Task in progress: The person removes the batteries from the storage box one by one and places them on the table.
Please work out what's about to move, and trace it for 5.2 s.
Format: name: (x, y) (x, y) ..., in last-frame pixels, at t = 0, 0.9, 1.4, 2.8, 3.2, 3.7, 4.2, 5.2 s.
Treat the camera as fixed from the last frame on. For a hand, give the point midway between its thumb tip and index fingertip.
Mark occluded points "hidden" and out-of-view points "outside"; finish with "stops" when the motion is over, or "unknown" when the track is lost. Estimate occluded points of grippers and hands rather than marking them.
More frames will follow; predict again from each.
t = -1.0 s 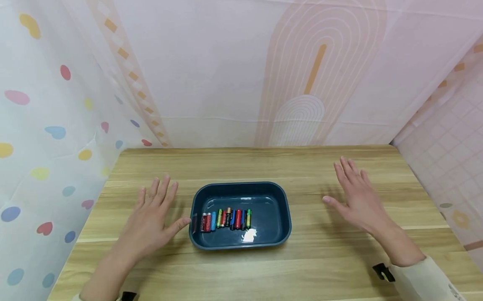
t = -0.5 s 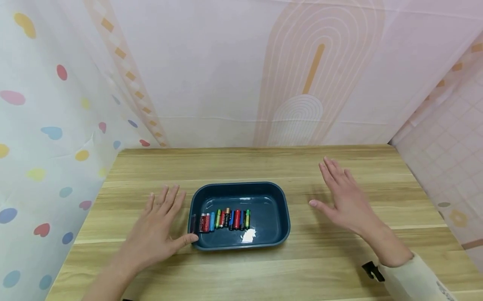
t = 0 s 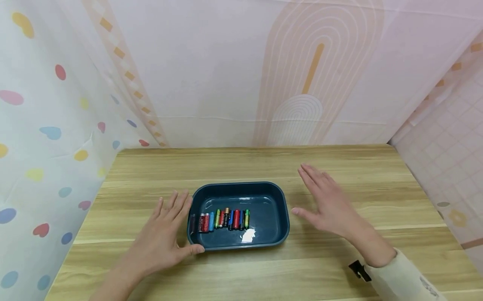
green and yellow battery: (247, 219) (247, 219) (247, 219) (246, 219) (246, 218) (247, 213) (249, 211) (266, 206)
right hand: (283, 187) (250, 202) (240, 208) (233, 220) (234, 220) (234, 215) (237, 213) (253, 207)

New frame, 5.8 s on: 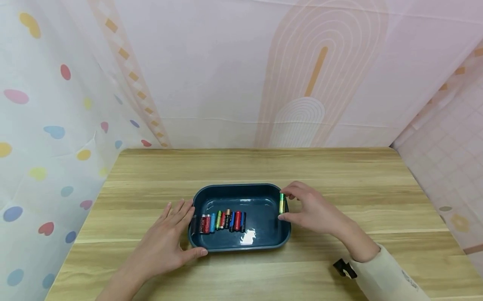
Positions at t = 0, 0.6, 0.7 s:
green and yellow battery: (281, 203) (297, 198) (300, 197)
right hand: (268, 205) (283, 200) (285, 200)

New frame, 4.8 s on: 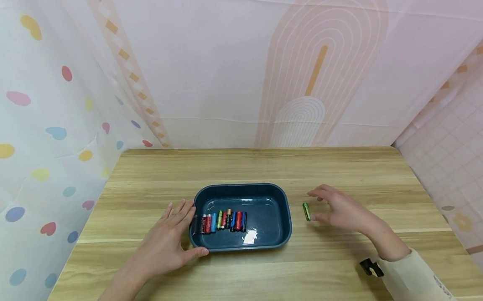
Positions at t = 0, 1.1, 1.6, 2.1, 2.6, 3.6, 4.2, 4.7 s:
right hand: (298, 205) (279, 203) (274, 205) (269, 207) (258, 211) (236, 215) (230, 220) (229, 222)

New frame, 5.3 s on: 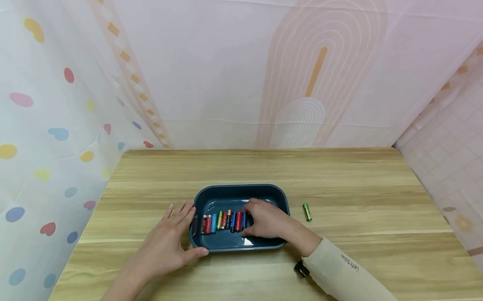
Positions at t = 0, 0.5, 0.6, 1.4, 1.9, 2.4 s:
blue and black battery: (244, 222) (245, 221) (246, 220) (267, 208) (291, 197) (314, 195)
right hand: (231, 223) (232, 223) (233, 222) (254, 209) (276, 199) (298, 198)

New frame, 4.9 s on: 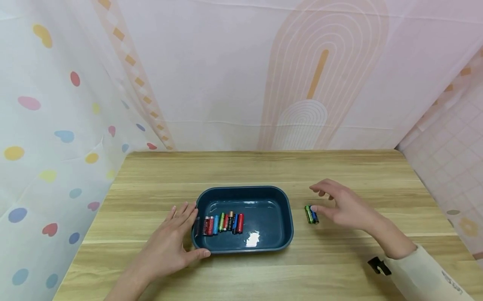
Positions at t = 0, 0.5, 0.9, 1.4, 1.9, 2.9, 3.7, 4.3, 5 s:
right hand: (298, 198) (288, 199) (273, 203) (254, 207) (242, 210) (232, 216) (227, 224) stops

